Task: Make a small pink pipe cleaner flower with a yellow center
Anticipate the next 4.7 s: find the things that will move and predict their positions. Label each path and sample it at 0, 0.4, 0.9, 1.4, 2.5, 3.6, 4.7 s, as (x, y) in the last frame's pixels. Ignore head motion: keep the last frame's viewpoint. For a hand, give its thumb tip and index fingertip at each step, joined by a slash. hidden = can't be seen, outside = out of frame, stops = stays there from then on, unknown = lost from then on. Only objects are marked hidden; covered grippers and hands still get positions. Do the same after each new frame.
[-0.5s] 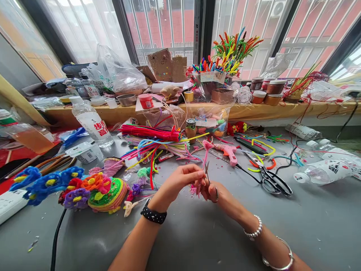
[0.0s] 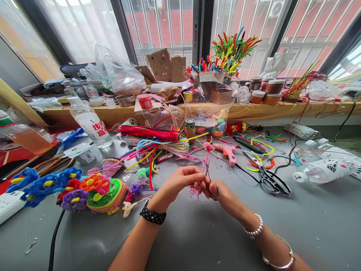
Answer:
right hand: (212, 182)/(202, 194) (209, 181)/(199, 195) (207, 183)/(204, 198) (208, 183)/(207, 198) (209, 178)/(209, 194) (214, 185)/(204, 201) (205, 185)/(209, 200)

